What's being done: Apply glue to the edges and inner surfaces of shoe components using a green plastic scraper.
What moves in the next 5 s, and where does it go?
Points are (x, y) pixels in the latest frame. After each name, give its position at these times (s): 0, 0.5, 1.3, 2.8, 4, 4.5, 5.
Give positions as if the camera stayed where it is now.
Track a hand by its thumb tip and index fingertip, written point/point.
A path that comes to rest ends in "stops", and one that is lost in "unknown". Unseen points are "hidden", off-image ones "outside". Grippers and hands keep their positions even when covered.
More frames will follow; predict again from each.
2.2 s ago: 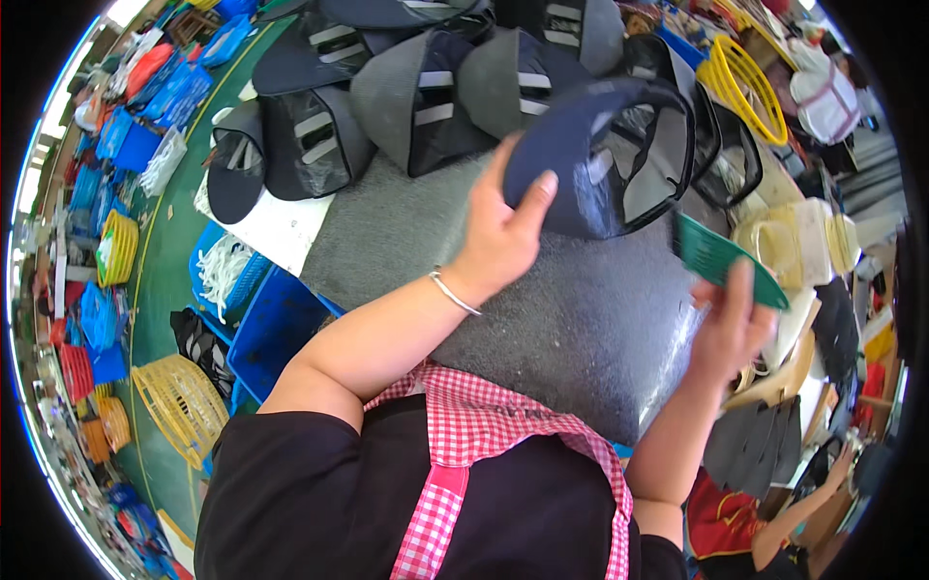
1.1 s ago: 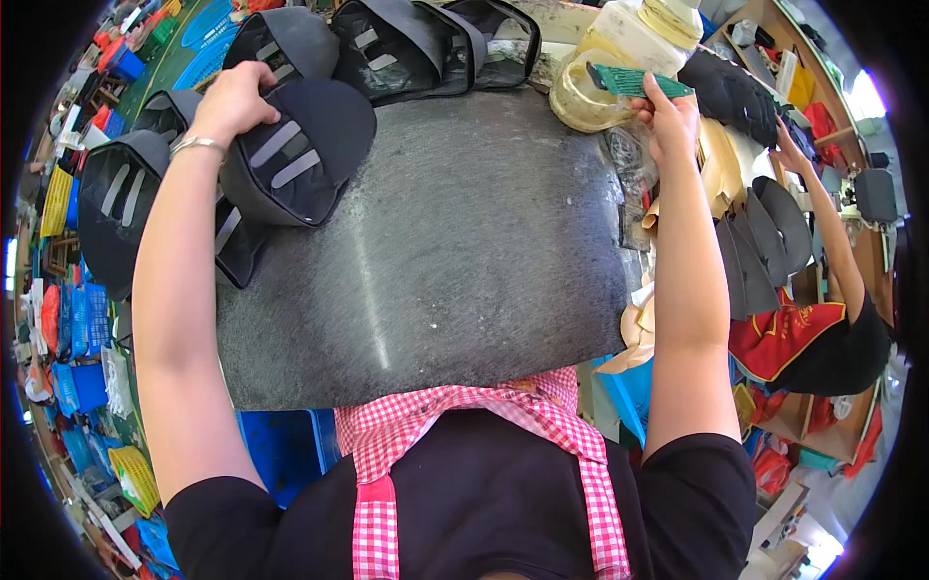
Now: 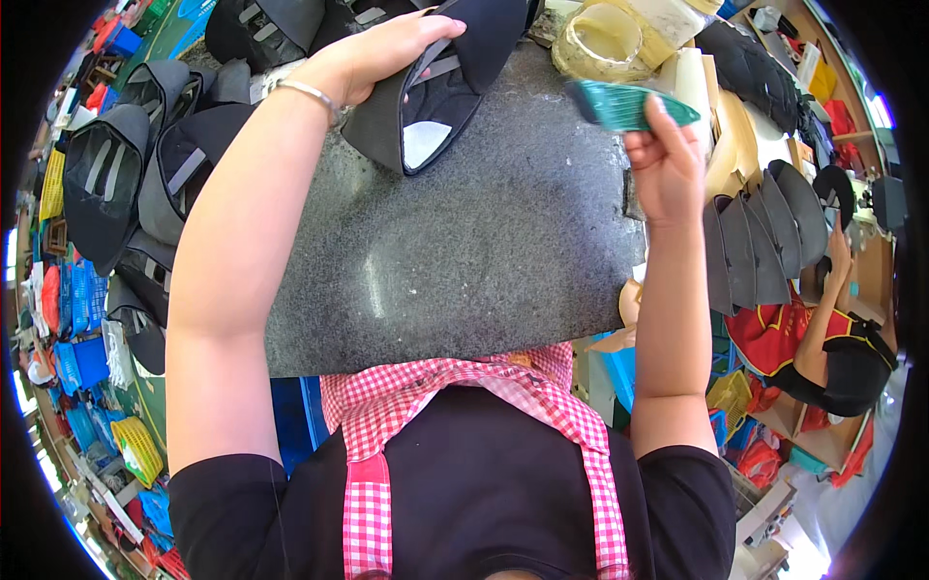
green plastic scraper: (633, 106) (540, 74) (458, 54) (567, 115) (489, 99) (414, 106) (411, 139)
dark shoe upper with grey straps: (433, 84) (420, 86) (433, 109) (378, 94) (434, 73) (344, 125) (348, 126)
left hand: (474, 29)/(456, 46) (443, 27)/(434, 45) (445, 23)/(449, 42) (337, 88)/(352, 70) (402, 90)/(407, 77) (328, 180)/(309, 156) (331, 180)/(310, 155)
right hand: (657, 102)/(645, 105) (549, 57)/(541, 71) (448, 57)/(455, 57) (579, 104)/(568, 110) (490, 96)/(502, 101) (409, 107)/(422, 103) (406, 136)/(415, 139)

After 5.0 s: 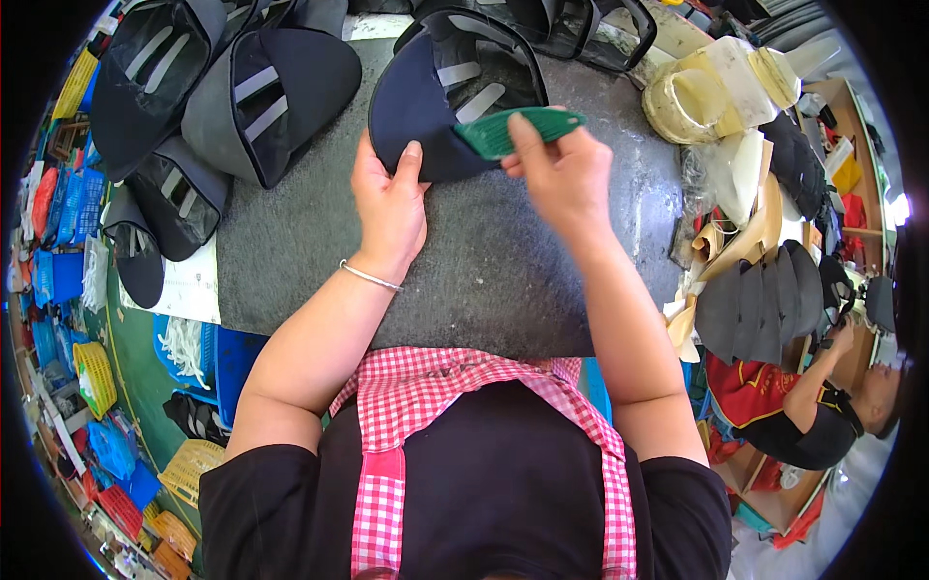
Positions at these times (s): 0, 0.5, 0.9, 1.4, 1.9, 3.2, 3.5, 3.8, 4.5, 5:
green plastic scraper: (517, 130) (534, 93) (713, 92) (701, 102) (719, 116) (608, 171) (649, 152) (626, 107) (584, 180) (562, 235)
dark shoe upper with grey straps: (453, 96) (461, 94) outside outside stops
dark shoe upper with grey straps: (271, 101) (271, 101) (271, 101) (292, 115) (446, 139) (567, 143) (622, 126) (597, 119) (615, 121) (513, 162)
dark shoe upper with grey flaps: hidden hidden hidden hidden (469, 26) (504, 59) stops
left hand: (416, 143)/(399, 111) (428, 143)/(407, 108) outside (251, 65)/(256, 42) (401, 194)/(402, 149) (600, 90)/(583, 95) (605, 87)/(604, 92) (608, 56)/(587, 60) (578, 103)/(580, 84) (443, 153)/(450, 123)
right hand: (514, 127)/(518, 132) (541, 88)/(549, 86) (724, 91)/(713, 93) (705, 94)/(714, 100) (730, 114)/(724, 115) (614, 163)/(608, 172) (652, 148)/(651, 151) (626, 110)/(633, 105) (590, 186)/(598, 179) (558, 246)/(565, 231)

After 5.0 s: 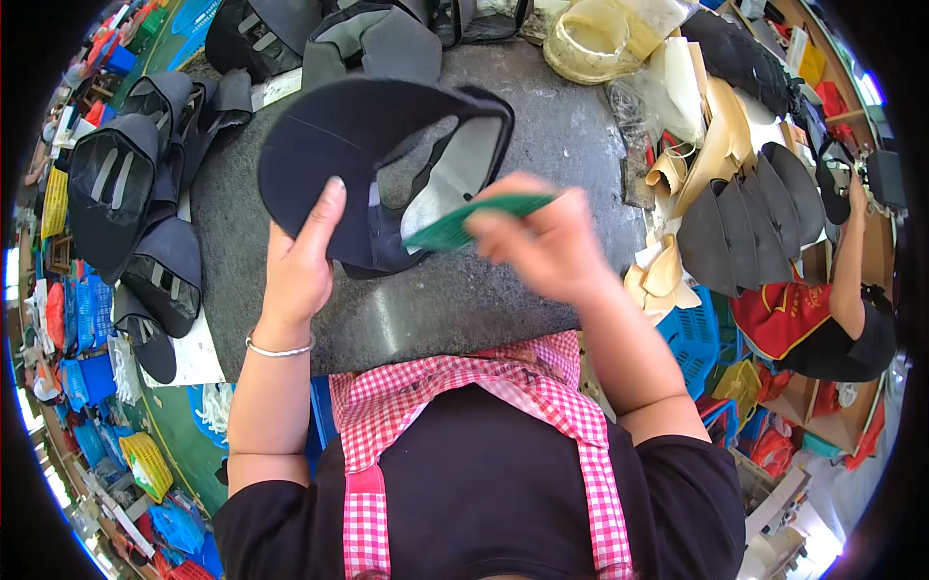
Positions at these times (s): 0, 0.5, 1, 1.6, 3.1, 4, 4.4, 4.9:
green plastic scraper: (476, 220) (615, 33) (563, 89) (524, 130) (430, 199) (574, 96) (545, 110) (559, 108)
dark shoe upper with grey straps: (385, 171) (459, 104) (487, 81) (442, 121) (408, 181) (116, 191) stops
dark shoe upper with grey flaps: (370, 46) (370, 46) (370, 46) (370, 46) (370, 46) (370, 46) (370, 46) (275, 0)
left hand: (334, 185)/(342, 154) (419, 107)/(426, 99) (452, 69)/(448, 74) (412, 147)/(413, 132) (378, 252)/(377, 243) (152, 354)/(135, 410) (295, 149)/(261, 127) (251, 56)/(232, 41)
right hand: (474, 232)/(479, 215) (613, 24)/(622, 36) (575, 73)/(571, 91) (528, 125)/(533, 131) (453, 190)/(457, 182) (600, 95)/(595, 104) (577, 110)/(568, 124) (587, 112)/(579, 123)

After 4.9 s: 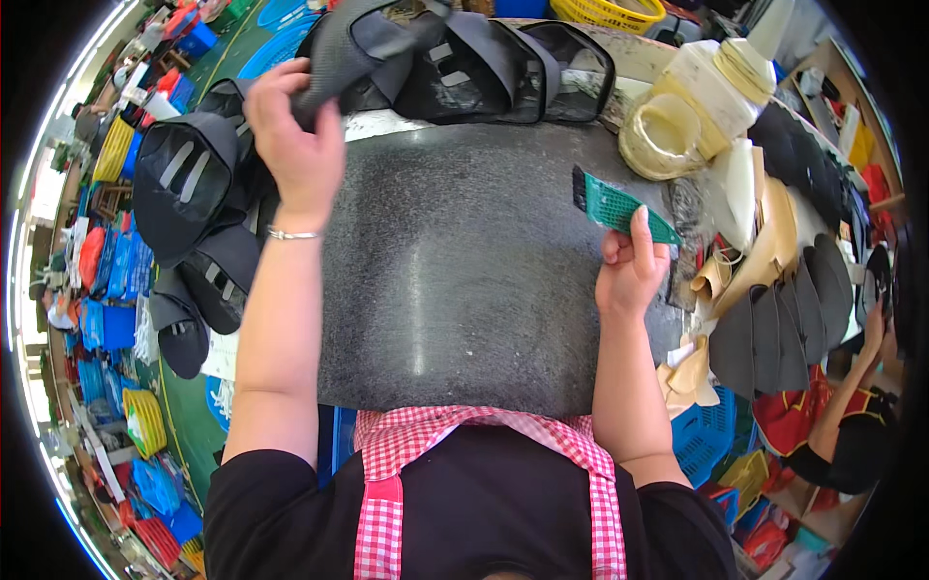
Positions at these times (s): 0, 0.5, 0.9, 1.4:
green plastic scraper: (621, 207) (705, 120) (672, 126) (672, 126)
dark shoe upper with grey flaps: (370, 51) (352, 134) stops
left hand: (339, 97)/(322, 79) (330, 231)/(326, 194) (166, 397)/(166, 396) (168, 291)/(170, 283)
right hand: (645, 211)/(636, 221) (716, 137)/(722, 124) (555, 141)/(564, 103) (346, 390)/(311, 357)

